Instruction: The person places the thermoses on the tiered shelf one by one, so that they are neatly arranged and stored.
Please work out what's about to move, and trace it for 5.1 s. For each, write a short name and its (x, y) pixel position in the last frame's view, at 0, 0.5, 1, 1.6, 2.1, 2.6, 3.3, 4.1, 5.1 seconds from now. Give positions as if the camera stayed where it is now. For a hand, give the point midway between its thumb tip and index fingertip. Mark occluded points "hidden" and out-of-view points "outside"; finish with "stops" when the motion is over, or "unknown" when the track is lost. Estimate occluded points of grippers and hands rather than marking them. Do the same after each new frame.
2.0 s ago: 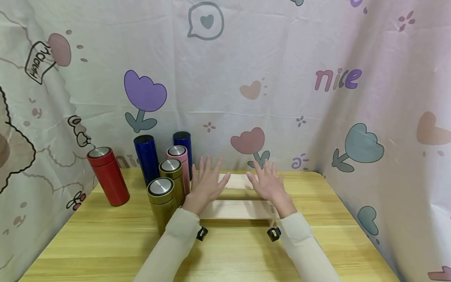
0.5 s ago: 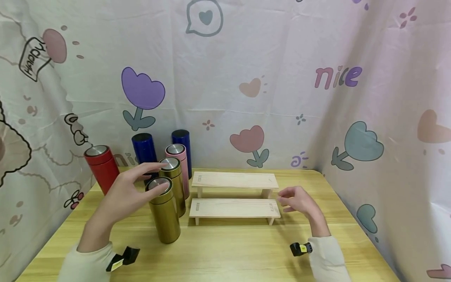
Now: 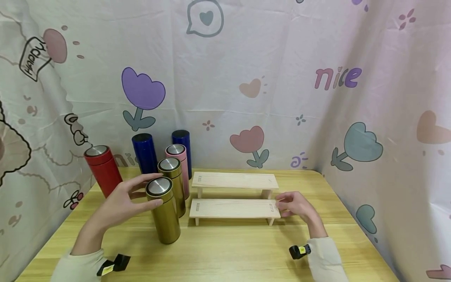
gold thermos: (165, 211) (165, 211) (165, 211) (164, 210) (165, 209) (170, 207) (186, 195) (206, 171) (233, 152)
left hand: (155, 189) (154, 191) (157, 205) (158, 210) (159, 207) (165, 205) (183, 194) (204, 168) (233, 148)

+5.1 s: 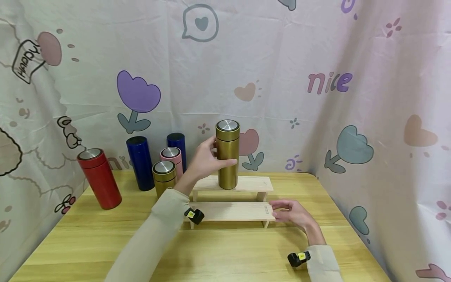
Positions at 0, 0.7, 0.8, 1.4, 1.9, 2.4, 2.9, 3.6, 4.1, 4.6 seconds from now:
gold thermos: (228, 154) (242, 154) (245, 154) (257, 155) (260, 156) stops
left hand: (227, 150) (242, 150) (245, 150) (256, 151) (260, 152) (260, 152) (259, 151) (253, 157) (248, 159) (229, 164)

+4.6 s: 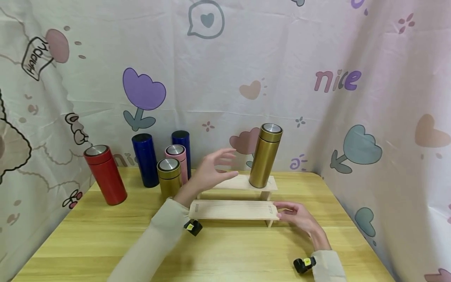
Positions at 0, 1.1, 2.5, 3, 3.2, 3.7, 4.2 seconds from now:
left hand: (233, 163) (164, 157) (156, 183) (157, 189) (158, 189) (161, 191) (163, 190)

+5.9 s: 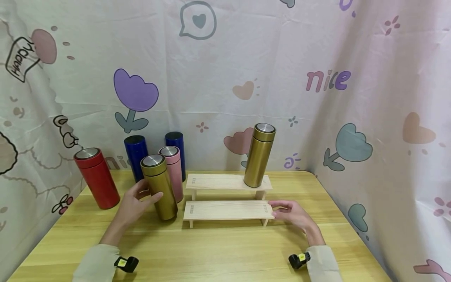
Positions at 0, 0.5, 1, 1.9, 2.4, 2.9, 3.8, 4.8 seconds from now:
gold thermos: (160, 188) (160, 186) (160, 184) (163, 183) (162, 182) (162, 178) (167, 170) (181, 162)
left hand: (150, 186) (150, 186) (151, 183) (153, 183) (153, 183) (153, 178) (158, 169) (174, 161)

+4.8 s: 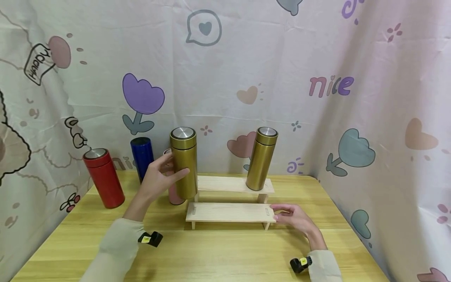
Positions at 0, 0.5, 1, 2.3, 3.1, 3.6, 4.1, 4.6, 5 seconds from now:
gold thermos: (185, 163) (194, 161) (202, 159) (217, 156) (225, 157) (228, 157) (231, 157) stops
left hand: (178, 162) (187, 159) (194, 157) (210, 154) (219, 155) (223, 154) (227, 154) stops

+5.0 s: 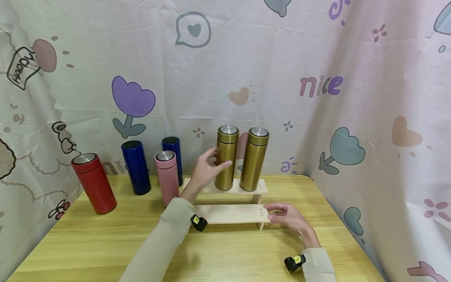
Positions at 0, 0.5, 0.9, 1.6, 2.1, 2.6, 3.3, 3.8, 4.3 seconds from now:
left hand: (221, 155) (222, 155) (222, 155) (223, 155) (222, 155) (219, 157) (199, 166) (180, 165) (163, 168)

